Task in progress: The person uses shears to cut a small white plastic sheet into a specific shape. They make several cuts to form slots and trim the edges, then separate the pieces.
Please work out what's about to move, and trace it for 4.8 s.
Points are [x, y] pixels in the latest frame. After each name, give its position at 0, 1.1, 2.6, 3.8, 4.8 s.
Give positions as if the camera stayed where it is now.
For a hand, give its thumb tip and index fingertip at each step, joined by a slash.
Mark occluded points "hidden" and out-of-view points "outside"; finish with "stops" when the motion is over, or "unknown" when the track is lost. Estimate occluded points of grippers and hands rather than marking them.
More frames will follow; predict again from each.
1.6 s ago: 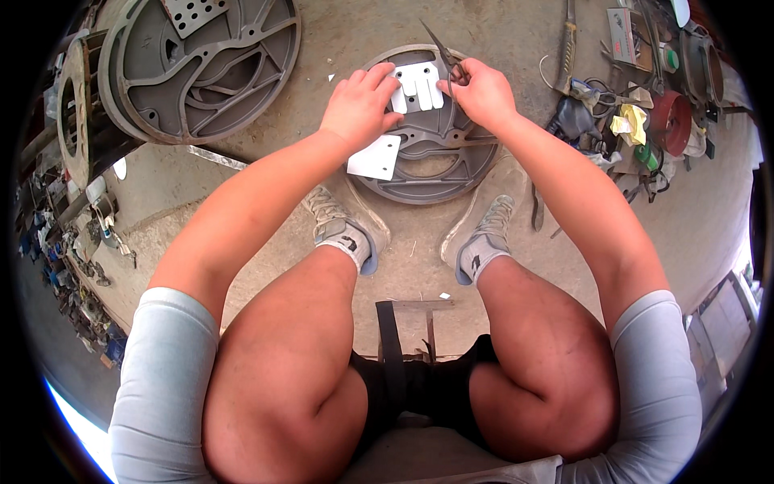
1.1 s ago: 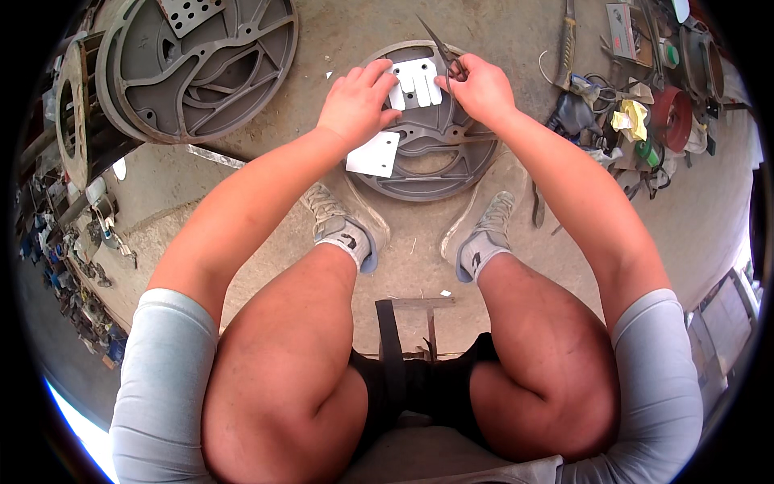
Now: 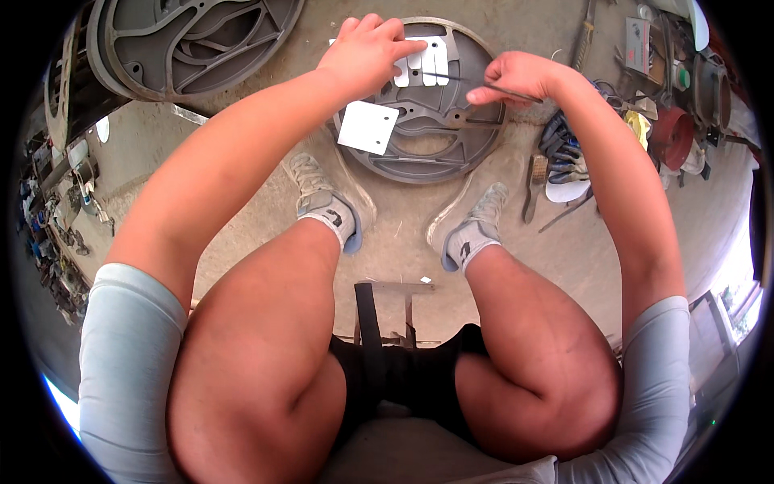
dark metal shears: [479, 85] [478, 70] [472, 67] [478, 70] [480, 71]
right hand: [470, 102]/[510, 98] [471, 88]/[511, 81] [464, 84]/[503, 77] [467, 86]/[507, 83] [469, 87]/[510, 84]

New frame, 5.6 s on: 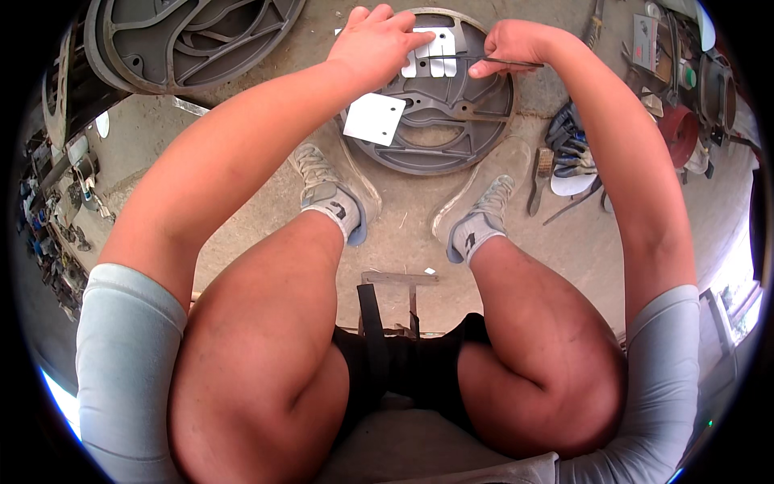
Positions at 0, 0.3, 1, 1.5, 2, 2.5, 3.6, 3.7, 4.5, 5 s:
dark metal shears: [481, 58] [480, 59] [490, 68] [479, 78] [472, 80] [477, 36] [467, 39] stops
left hand: [402, 60]/[431, 38] [402, 60]/[431, 38] [400, 59]/[429, 37] [402, 62]/[419, 31] [379, 87]/[399, 62] [385, 86]/[401, 62] [396, 75]/[403, 57] stops
right hand: [471, 77]/[509, 69] [470, 77]/[513, 67] [482, 83]/[525, 81] [464, 89]/[504, 97] [458, 91]/[502, 105] [460, 60]/[486, 61] [449, 62]/[466, 54] stops

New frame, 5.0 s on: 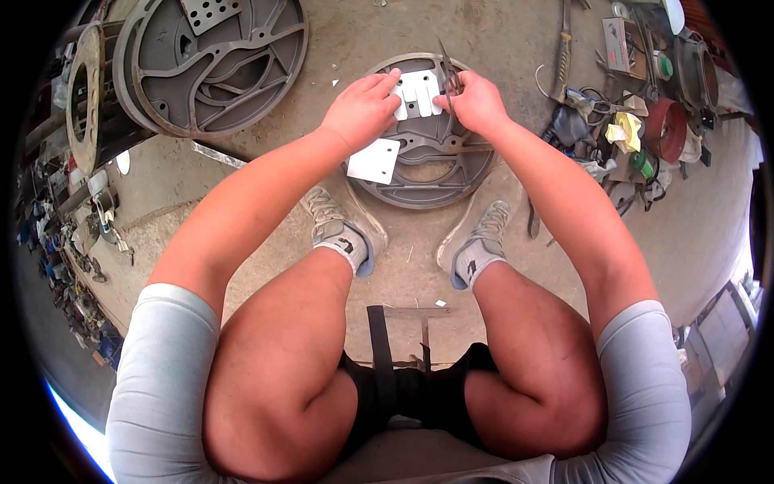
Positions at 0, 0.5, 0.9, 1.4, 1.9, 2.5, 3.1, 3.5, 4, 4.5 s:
dark metal shears: [449, 76] [451, 76] [450, 77] [450, 76] [465, 73] [512, 134] [536, 136] [519, 117] [521, 111] [540, 104]
slotted white plastic piece: [416, 94] [417, 94] [416, 95] [416, 95] [425, 95] [477, 159] [492, 164] stops
square white plastic sheet with two holes: [374, 160] [374, 160] [374, 160] [374, 160] [374, 160] [381, 159] [386, 161] [364, 181] [409, 166] [424, 168]
left hand: [390, 118]/[392, 104] [388, 113]/[389, 108] [392, 106]/[403, 96] [391, 107]/[403, 97] [399, 113]/[408, 87] [376, 185]/[389, 134] [393, 187]/[391, 130] [296, 151]/[416, 154] [406, 102]/[467, 122] [430, 101]/[491, 109]
right hand: [436, 102]/[450, 93] [435, 101]/[451, 91] [436, 101]/[450, 92] [436, 101]/[451, 93] [448, 103]/[455, 95] [500, 160]/[507, 154] [507, 149]/[514, 153] [483, 141]/[499, 141] [506, 138]/[440, 119] [547, 152]/[454, 88]

